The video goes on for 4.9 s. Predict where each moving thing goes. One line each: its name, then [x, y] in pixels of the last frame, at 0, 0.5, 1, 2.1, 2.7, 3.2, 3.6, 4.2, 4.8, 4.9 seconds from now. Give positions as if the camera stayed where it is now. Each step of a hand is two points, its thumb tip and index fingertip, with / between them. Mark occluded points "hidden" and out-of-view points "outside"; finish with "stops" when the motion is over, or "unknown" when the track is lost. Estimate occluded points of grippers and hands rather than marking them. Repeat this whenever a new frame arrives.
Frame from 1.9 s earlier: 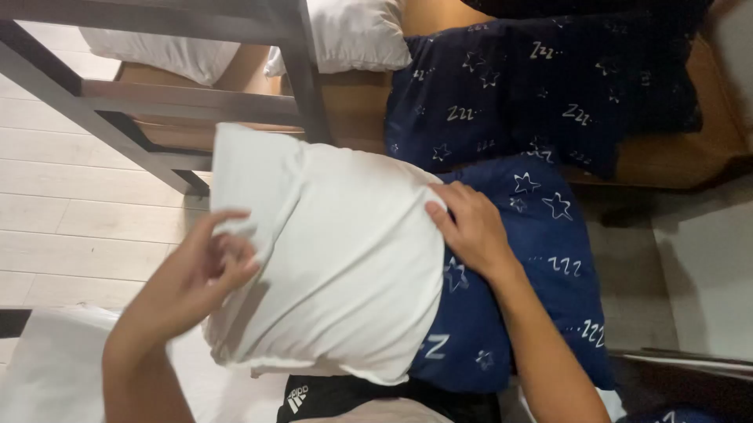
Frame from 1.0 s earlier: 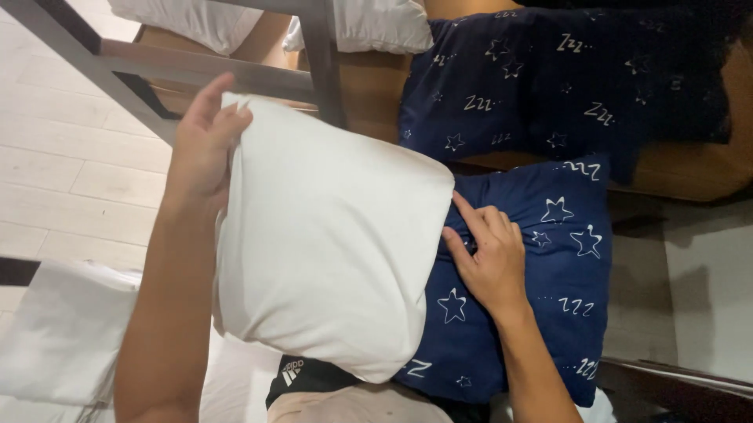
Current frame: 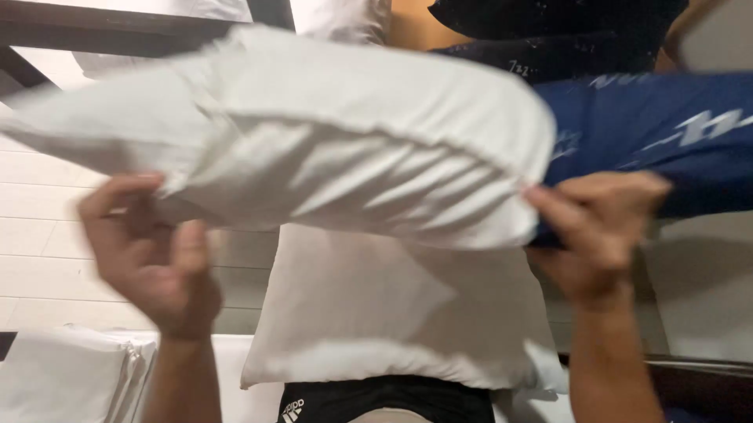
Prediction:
white pillowcase: [329, 141] [347, 207] [349, 208] [347, 240] [328, 246] [359, 152] [337, 229] [299, 200] [361, 240] [366, 234]
navy pillow with stars and Zzz print: [594, 147] [504, 229] [493, 223] [490, 259] [492, 270] [645, 167] [527, 216] [603, 225] [499, 250] [505, 259]
left hand: [192, 222]/[147, 179] [251, 237]/[255, 250] [267, 233]/[258, 222] [294, 178]/[269, 190] [217, 203]/[224, 205] [194, 209]/[201, 186] [214, 259]/[211, 233] [89, 225]/[31, 188] [325, 213]/[297, 185] [338, 211]/[307, 188]
right hand: [498, 234]/[524, 189] [456, 283]/[459, 276] [474, 261]/[474, 255] [446, 173]/[453, 138] [470, 193]/[475, 194] [615, 207]/[652, 203] [473, 297]/[485, 281] [538, 166]/[553, 163] [464, 345]/[446, 324] [474, 240]/[464, 227]

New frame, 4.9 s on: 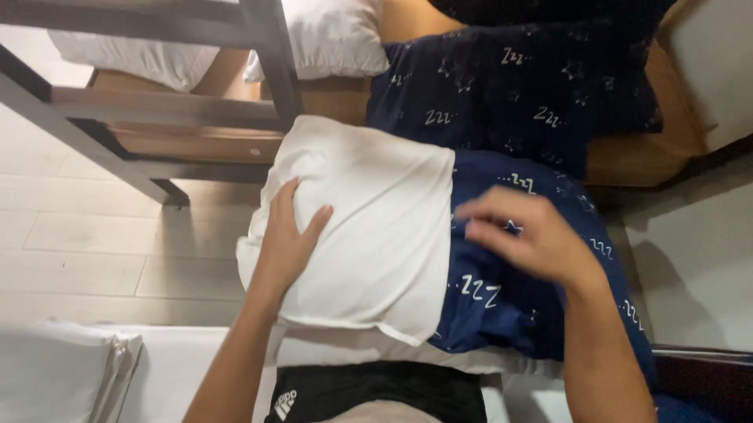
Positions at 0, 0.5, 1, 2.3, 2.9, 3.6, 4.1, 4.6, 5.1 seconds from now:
white pillowcase: [359, 229] [338, 256] [314, 241] [268, 238] [347, 271] [297, 293] [299, 162] [283, 225] [264, 229]
navy pillow with stars and Zzz print: [500, 253] [488, 279] [487, 270] [499, 245] [493, 268] [475, 295] [577, 177] [523, 229] [525, 236]
left hand: [330, 206]/[299, 182] [277, 156]/[275, 173] [130, 141]/[155, 150] [26, 229]/[46, 226] [288, 221]/[279, 205] [161, 219]/[163, 245] [177, 215]/[198, 183] [104, 238]/[100, 220] outside
right hand: [468, 235]/[458, 221] [436, 204]/[442, 188] [485, 184]/[479, 170] [466, 320]/[448, 288] [455, 165]/[458, 138] [462, 209]/[468, 203] [571, 308]/[600, 259] [488, 297]/[519, 217] [532, 182]/[540, 211]

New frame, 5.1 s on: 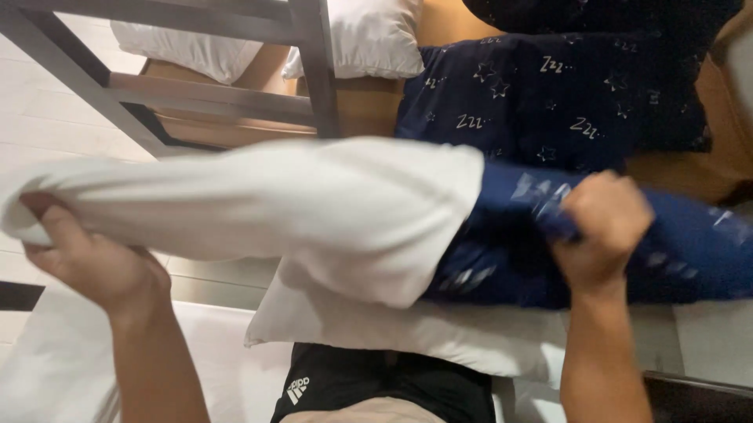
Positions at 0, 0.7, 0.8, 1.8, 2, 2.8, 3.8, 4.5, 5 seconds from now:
white pillowcase: [294, 211] [355, 200] [362, 201] [344, 212] [349, 220] [357, 249] hidden [332, 227] [318, 253]
navy pillow with stars and Zzz print: [547, 235] [501, 235] [505, 236] [492, 241] [497, 247] [496, 282] [614, 133] [507, 230] [495, 243]
left hand: [44, 214]/[37, 193] [284, 222]/[287, 212] [319, 226]/[315, 225] [373, 236]/[337, 185] [388, 254]/[360, 205] [297, 185]/[306, 208] unknown
right hand: [557, 181]/[564, 210] [442, 325]/[454, 300] [428, 321]/[459, 294] [418, 322]/[438, 316] [440, 191]/[445, 173] [441, 221]/[463, 197] [542, 209]/[573, 199] [432, 290]/[440, 265] [428, 338]/[454, 325]

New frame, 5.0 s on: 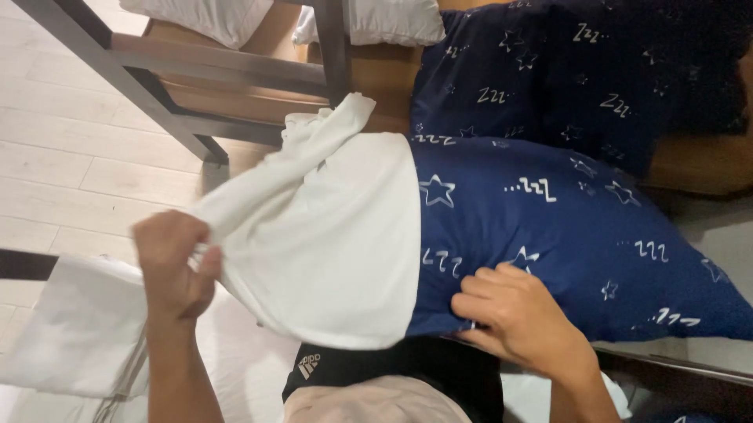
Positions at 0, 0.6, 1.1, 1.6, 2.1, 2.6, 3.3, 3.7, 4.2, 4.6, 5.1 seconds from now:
white pillowcase: [329, 235] [350, 249] [345, 258] [324, 271] [331, 261] [334, 257] [366, 261] [368, 224] [371, 208] [316, 254] [392, 193]
navy pillow with stars and Zzz print: [524, 235] [525, 260] [515, 282] [496, 286] [501, 295] [513, 289] [512, 244] [514, 243] [539, 223] [539, 251] [573, 208]
left hand: [220, 252]/[207, 238] [362, 228]/[342, 184] [297, 176]/[296, 185] [288, 151]/[283, 150] [265, 137]/[271, 153] [257, 169]/[253, 142] [340, 266]/[327, 266] [414, 333]/[419, 268] [410, 260]/[410, 231] [303, 198]/[324, 160] [403, 227]/[357, 168]
right hand: [445, 332]/[472, 319] [452, 158]/[453, 135] [445, 227]/[467, 198] [454, 228]/[461, 204] [450, 209]/[451, 191] [522, 196]/[528, 186] [485, 142]/[485, 129] [476, 151]/[483, 134] [424, 329]/[427, 306] [409, 414]/[403, 398] [472, 207]/[476, 160]

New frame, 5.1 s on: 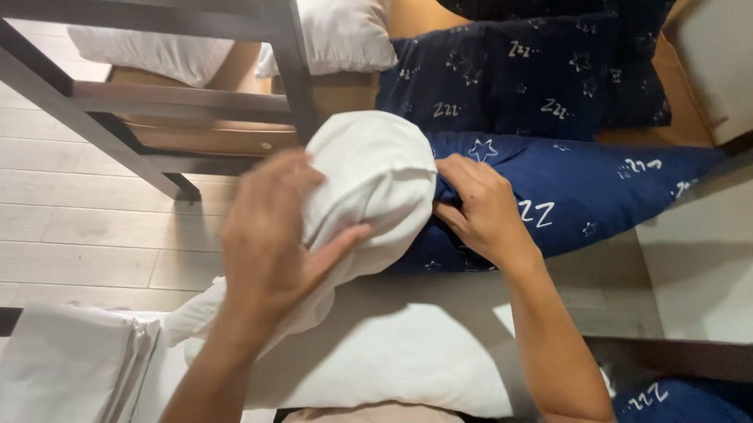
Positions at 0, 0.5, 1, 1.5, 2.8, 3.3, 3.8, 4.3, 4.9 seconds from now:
white pillowcase: [353, 200] [256, 204] [266, 237] [291, 239] [368, 222] [407, 236] [407, 230] [407, 250] [422, 250]
navy pillow with stars and Zzz print: [518, 200] [500, 198] [483, 207] [496, 94] [495, 62] stops
left hand: [366, 230]/[318, 179] [114, 188]/[137, 169] [348, 242]/[335, 192] [354, 260]/[332, 221] [356, 241]/[355, 213] [271, 227]/[254, 209] [360, 269]/[367, 241] [389, 270]/[371, 258] [331, 244]/[332, 224]
right hand: [432, 209]/[430, 166] [472, 176]/[472, 172] [470, 292]/[495, 185] [578, 67]/[594, 41] [474, 189]/[460, 185] [577, 214]/[573, 201] [452, 248]/[449, 226] [415, 268]/[430, 227] [519, 209]/[520, 199]

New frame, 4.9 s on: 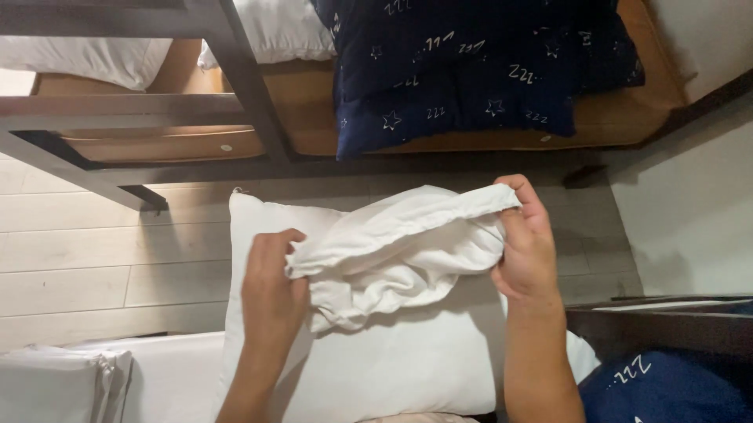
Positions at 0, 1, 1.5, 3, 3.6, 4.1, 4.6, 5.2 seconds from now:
white pillowcase: [402, 253] [402, 237] [358, 220] [360, 239] [364, 245] [419, 249] [380, 250] [393, 263]
left hand: [305, 256]/[302, 237] [273, 245]/[279, 232] [234, 217]/[263, 185] [265, 238]/[274, 205] [246, 206]/[277, 196] [331, 290]/[328, 273] [298, 257]/[306, 225] [286, 271]/[313, 265]
right hand: [499, 197]/[499, 187] [561, 154]/[534, 162] [479, 173]/[459, 168] [469, 254]/[444, 233] [450, 279]/[450, 233] [477, 237]/[466, 213] [449, 273]/[443, 236] [447, 243]/[443, 206]

